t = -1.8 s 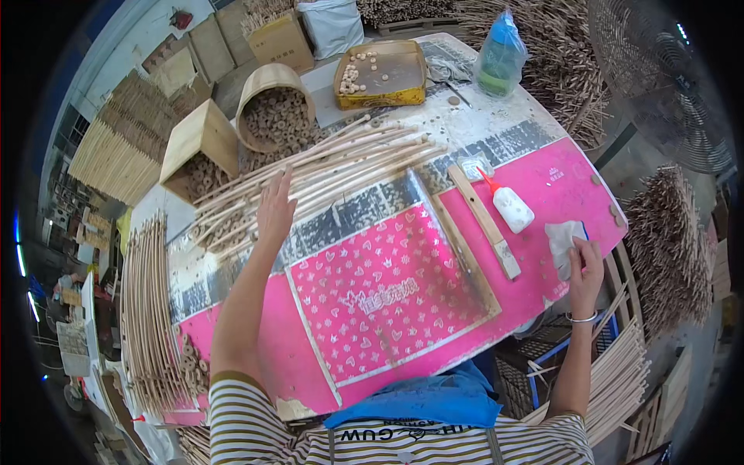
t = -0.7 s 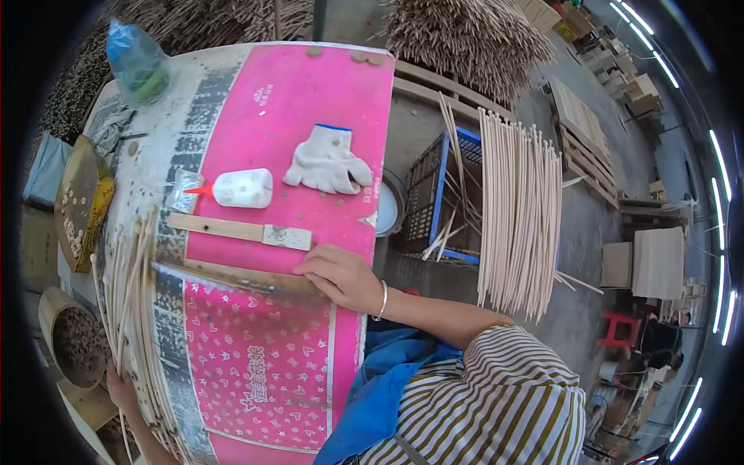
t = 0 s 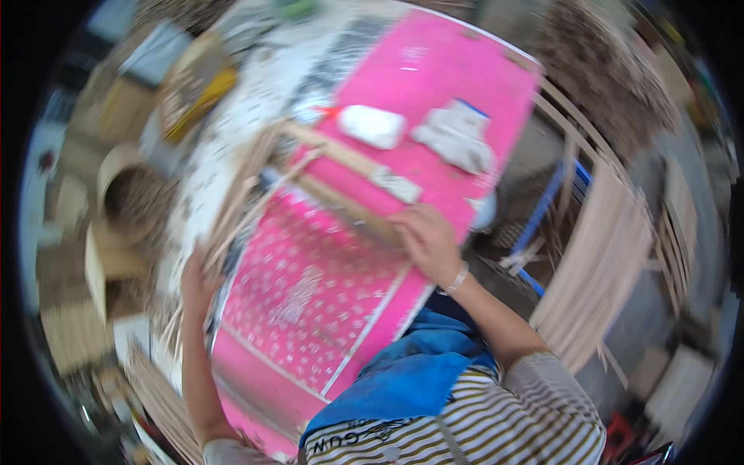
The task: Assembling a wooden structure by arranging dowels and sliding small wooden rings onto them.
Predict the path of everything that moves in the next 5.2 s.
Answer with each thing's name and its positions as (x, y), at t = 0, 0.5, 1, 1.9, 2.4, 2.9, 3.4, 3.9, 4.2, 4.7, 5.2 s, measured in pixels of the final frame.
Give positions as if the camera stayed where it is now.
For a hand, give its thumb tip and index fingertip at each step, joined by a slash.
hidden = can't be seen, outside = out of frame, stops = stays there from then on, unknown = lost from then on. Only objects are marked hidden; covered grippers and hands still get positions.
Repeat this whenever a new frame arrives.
bunch of ball-tipped wooden dowels: (223, 232) (210, 261) (294, 306) (278, 288) (281, 296) (275, 306) (272, 316) (267, 312) (266, 299) (264, 293) (264, 286)
left hand: (224, 281)/(198, 241) (205, 303)/(196, 273) (278, 349)/(274, 323) (247, 302)/(246, 290) (245, 302)/(245, 287) (240, 304)/(235, 289) (258, 350)/(245, 328) (266, 322)/(255, 297) (262, 315)/(257, 295) (220, 273)/(198, 253) (221, 287)/(215, 272)
right hand: (403, 229)/(396, 220) (400, 224)/(394, 218) (394, 228)/(387, 224) (314, 247)/(298, 234) (317, 236)/(306, 228) (299, 241)/(287, 240) (307, 228)/(304, 224) (305, 222)/(301, 218) (298, 203)/(292, 201) (306, 205)/(294, 201) (307, 179)/(291, 179)

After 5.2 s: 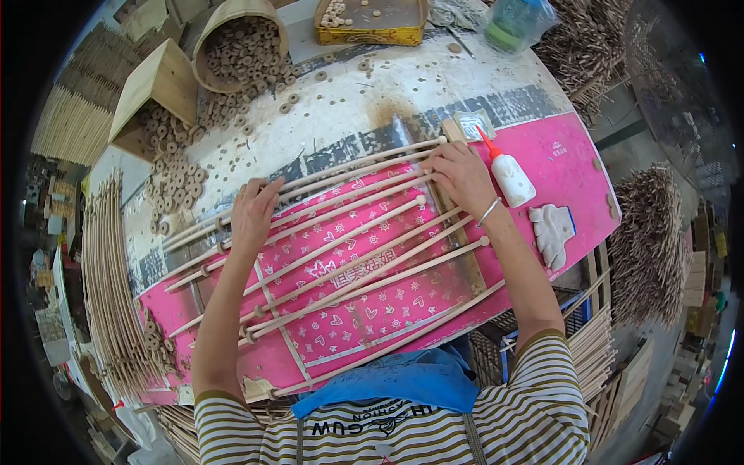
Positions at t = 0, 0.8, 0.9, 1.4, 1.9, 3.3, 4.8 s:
bunch of ball-tipped wooden dowels: (325, 230) (331, 234) (330, 233) (333, 232) (329, 234) (326, 235) (308, 233)
left hand: (275, 197)/(281, 180) (272, 210)/(285, 192) (272, 210)/(283, 191) (279, 214)/(291, 196) (273, 215)/(285, 197) (286, 217)/(286, 193) (311, 276)/(291, 197)
right hand: (436, 176)/(426, 166) (458, 164)/(457, 159) (453, 176)/(451, 167) (462, 165)/(459, 158) (446, 158)/(442, 154) (434, 241)/(433, 231) (413, 262)/(405, 246)

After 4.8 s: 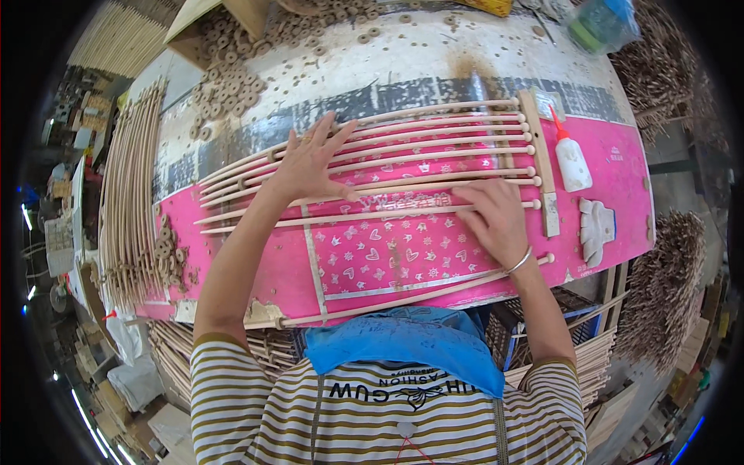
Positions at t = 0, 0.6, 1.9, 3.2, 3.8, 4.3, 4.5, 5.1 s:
bunch of ball-tipped wooden dowels: (363, 160) (372, 163) (391, 154) (394, 164) (398, 160) (393, 158) (389, 161) (386, 163)
white glue bottle with red nozzle: (572, 164) (572, 164) (572, 164) (572, 164) (572, 164) (566, 160) (571, 162) (539, 148)
left hand: (353, 207)/(351, 124) (358, 195)/(354, 122) (349, 161)/(343, 118) (352, 149)/(345, 119) (364, 151)/(357, 119) (385, 154)/(371, 119) (388, 155)/(374, 120) unknown
right hand: (463, 214)/(460, 195) (446, 210)/(446, 205) (499, 163)/(499, 159) (429, 213)/(433, 208) (444, 206)/(445, 200) (555, 169)/(583, 156) (559, 169)/(582, 155) (535, 159)/(551, 138)

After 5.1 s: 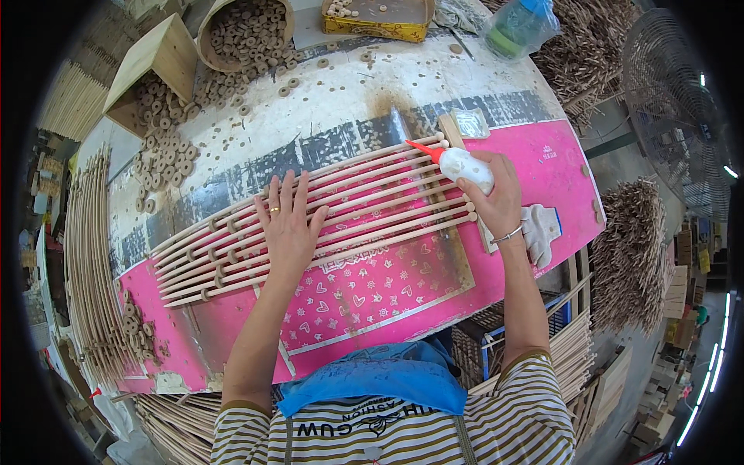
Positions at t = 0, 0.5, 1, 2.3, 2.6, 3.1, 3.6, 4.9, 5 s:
white glue bottle with red nozzle: (465, 170) (463, 172) (465, 177) (472, 207) (477, 214) (481, 227) (484, 237) (488, 269) (489, 270)
right hand: (462, 181)/(476, 157) (461, 183)/(474, 161) (462, 188)/(477, 166) (468, 216)/(483, 196) (474, 222)/(489, 202) (476, 235)/(490, 216) (478, 248)/(494, 228) (482, 279)/(499, 259) (483, 280)/(499, 260)

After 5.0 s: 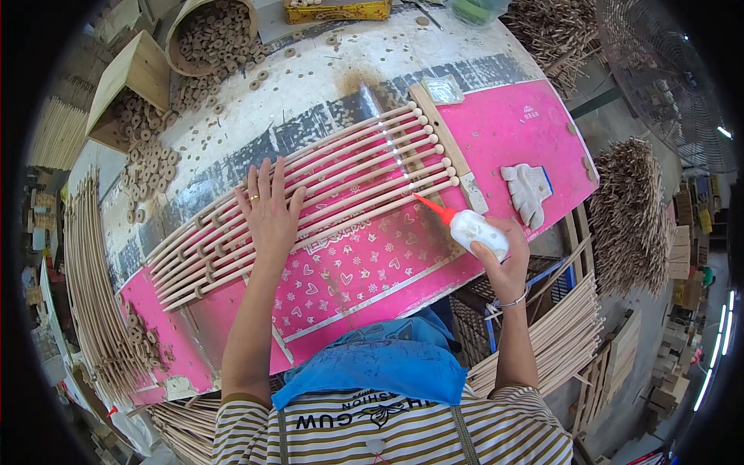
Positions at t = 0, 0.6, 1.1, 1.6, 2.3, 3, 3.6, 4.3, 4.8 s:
bunch of ball-tipped wooden dowels: (306, 195) (302, 195) (300, 192) (292, 183) stops
white glue bottle with red nozzle: (478, 235) (490, 145) (485, 139) stops
ball-tipped wooden dowel with ring: (312, 241) (312, 241) (312, 241) (298, 242) (315, 264) (312, 271) (316, 276) (315, 269) (318, 257)
left hand: (300, 189)/(279, 160) (298, 190)/(277, 162) (283, 187)/(265, 151) (261, 274)/(259, 259) (238, 323)/(227, 300) (295, 294)/(272, 245) (272, 313)/(278, 298) (279, 298)/(282, 285) (295, 280)/(297, 268)
right hand: (473, 246)/(488, 224) (486, 150)/(501, 136) (490, 146)/(501, 130) (426, 218)/(422, 207) (348, 239)/(333, 247) (328, 259)/(312, 255) (388, 234)/(383, 225) (413, 227)/(406, 228) (436, 226)/(442, 222)

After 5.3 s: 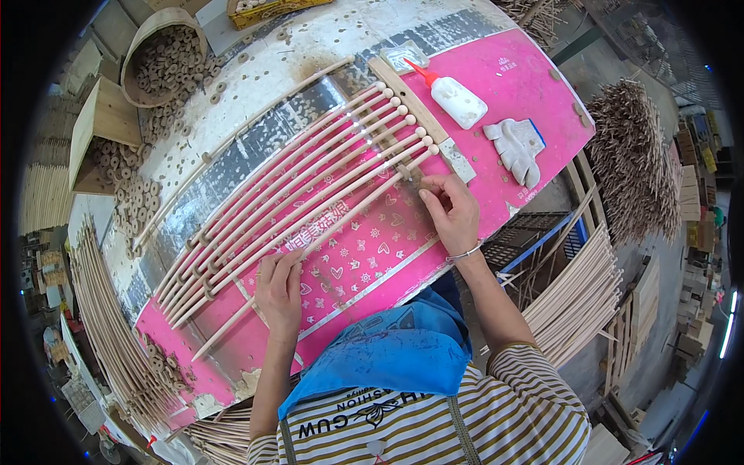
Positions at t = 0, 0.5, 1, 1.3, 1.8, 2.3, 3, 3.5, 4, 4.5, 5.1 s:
ball-tipped wooden dowel with ring: (291, 219) (291, 219) (317, 237) (319, 233) (303, 255) (302, 263) (304, 264) (306, 262) (301, 233) (300, 231) (299, 223)
left hand: (298, 266)/(297, 252) (268, 252)/(269, 236) (267, 291)/(266, 268) (236, 318)/(223, 300) (285, 275)/(259, 234) (274, 294)/(266, 263) (281, 292)/(283, 277) (286, 284)/(289, 270) (295, 238)/(297, 225) (305, 230)/(309, 215) (276, 229)/(284, 210)
right hand: (425, 194)/(429, 182) (429, 193)/(430, 183) (358, 200)/(343, 211) (395, 168)/(376, 182) (308, 241)/(295, 247) (343, 217)/(333, 205) (366, 211)/(358, 201) (382, 209)/(379, 203) (424, 187)/(421, 195) stops

